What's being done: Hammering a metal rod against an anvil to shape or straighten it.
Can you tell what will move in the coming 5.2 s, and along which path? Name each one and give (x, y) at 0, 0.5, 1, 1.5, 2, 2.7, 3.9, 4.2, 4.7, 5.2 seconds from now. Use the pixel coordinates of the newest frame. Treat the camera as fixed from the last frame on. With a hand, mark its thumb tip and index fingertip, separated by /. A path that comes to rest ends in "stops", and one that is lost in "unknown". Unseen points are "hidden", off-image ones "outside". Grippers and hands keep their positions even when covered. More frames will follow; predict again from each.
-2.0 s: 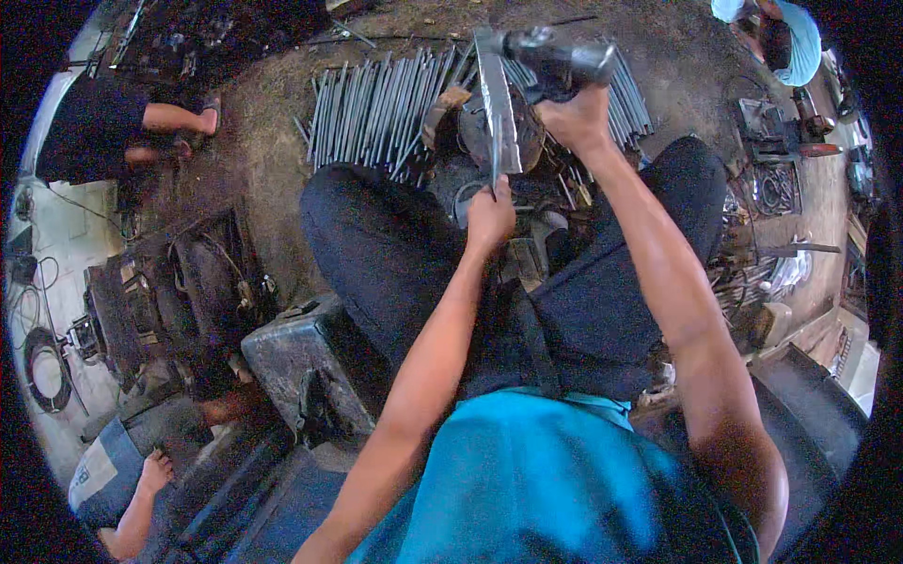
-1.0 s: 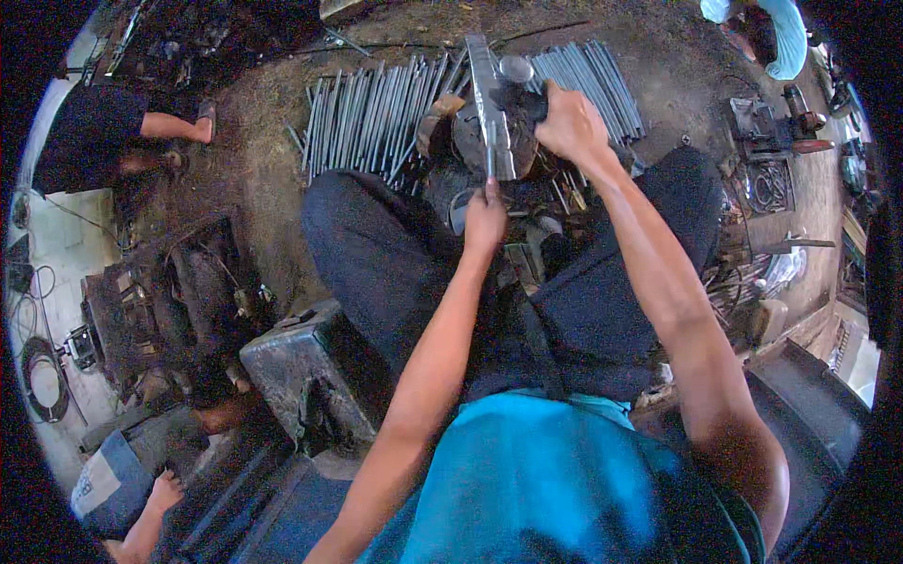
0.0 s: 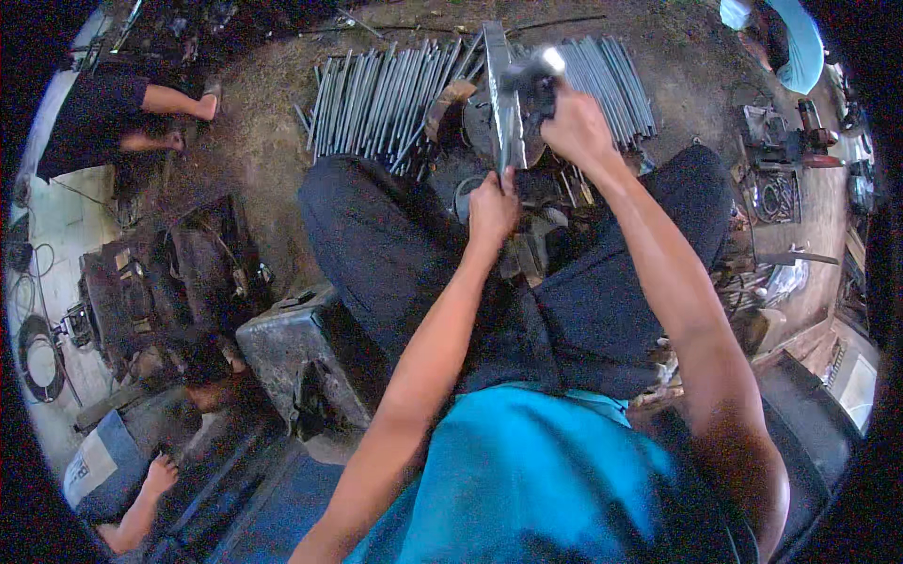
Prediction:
steel hammer with black handle: (535, 79) (575, 30) (535, 63) (543, 92) (531, 75) (534, 69) (535, 90) (567, 42) (550, 50) (563, 53)
right hand: (550, 108)/(554, 80) (560, 77)/(569, 44) (559, 109)/(563, 80) (572, 131)/(572, 107) (552, 119)/(554, 93) (555, 118)/(557, 87) (561, 130)/(562, 96) (553, 89)/(571, 53) (551, 92)/(564, 50) (565, 98)/(582, 68)

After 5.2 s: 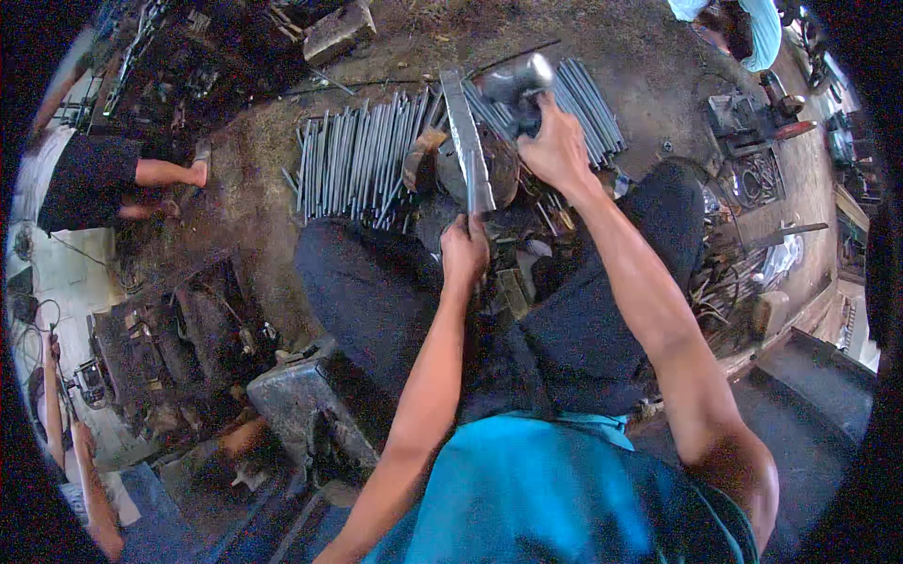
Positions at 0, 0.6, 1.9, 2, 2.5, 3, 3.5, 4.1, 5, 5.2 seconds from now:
steel hammer with black handle: (521, 90) (490, 114) (500, 87) (521, 99) (521, 77) (498, 95) (490, 118) (516, 100) (560, 67) (502, 115)
right hand: (528, 134)/(540, 102) (520, 153)/(515, 113) (504, 139)/(508, 99) (511, 140)/(519, 109) (521, 123)/(533, 91) (516, 135)/(522, 97) (528, 156)/(522, 120) (538, 143)/(545, 114) (533, 110)/(547, 74) (518, 147)/(522, 117)

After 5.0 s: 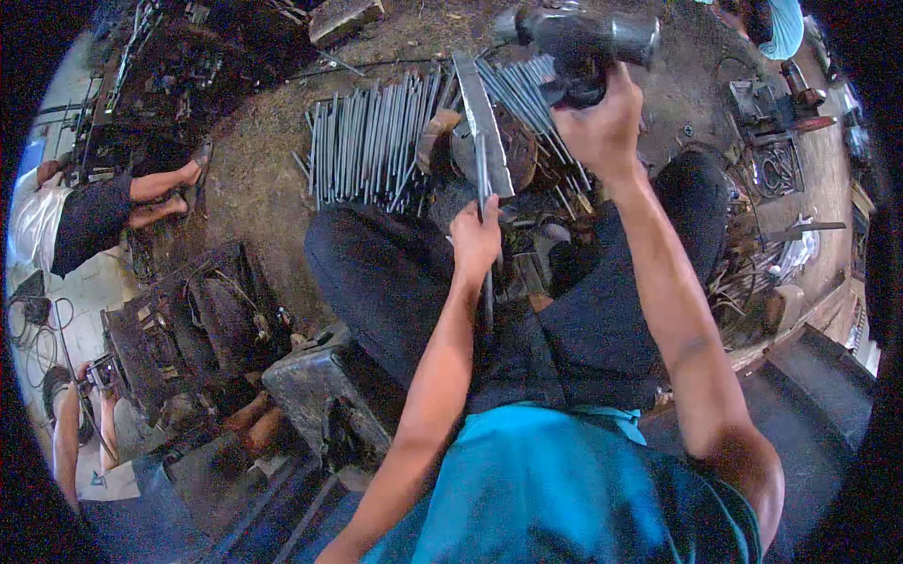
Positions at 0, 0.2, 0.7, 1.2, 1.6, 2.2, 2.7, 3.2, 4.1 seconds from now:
steel hammer with black handle: (577, 51) (514, 100) (538, 83) (532, 84) (518, 94) (536, 78) (521, 95) (517, 104) (535, 90)
right hand: (548, 97)/(562, 58) (532, 133)/(536, 102) (531, 126)/(544, 90) (526, 130)/(535, 91) (540, 136)/(548, 101) (545, 123)/(563, 93) (545, 139)/(555, 106) (545, 148)/(546, 110) (532, 129)/(536, 85)

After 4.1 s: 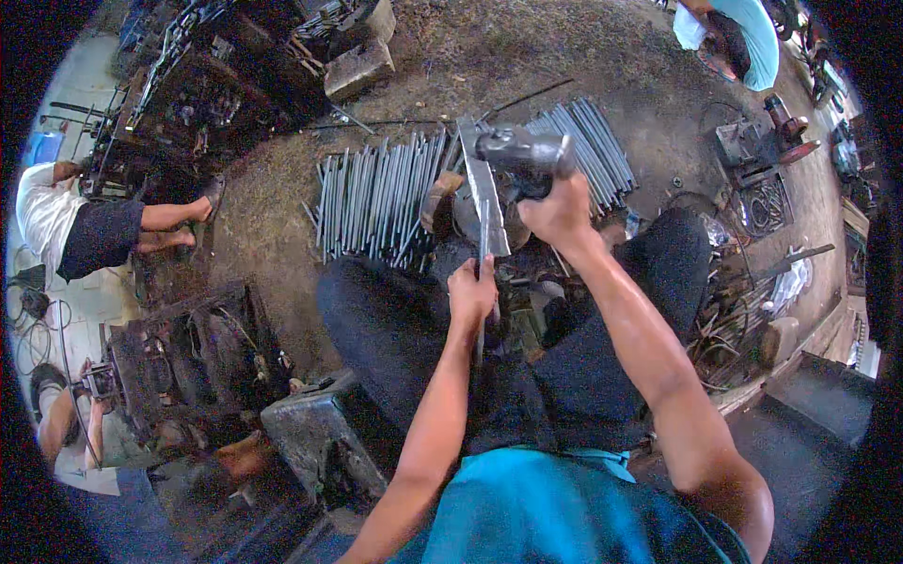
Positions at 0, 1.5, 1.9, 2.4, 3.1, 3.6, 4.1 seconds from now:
steel hammer with black handle: (528, 161) (501, 181) (501, 184) (493, 193) (485, 204) (474, 219) (470, 217)
gray metal rod: (484, 272) (493, 282) (489, 280) (473, 266) (447, 246) (473, 251) (426, 266)
left hand: (486, 258)/(483, 273) (513, 292)/(494, 304) (513, 287)/(491, 305) (493, 266)/(482, 286) (372, 189)/(399, 205) (459, 253)/(464, 235) (423, 252)/(435, 247)
right hand: (525, 196)/(528, 156) (524, 228)/(528, 209) (524, 231)/(528, 206) (523, 228)/(523, 206) (518, 237)/(514, 208) (511, 248)/(505, 220) (508, 254)/(503, 224)

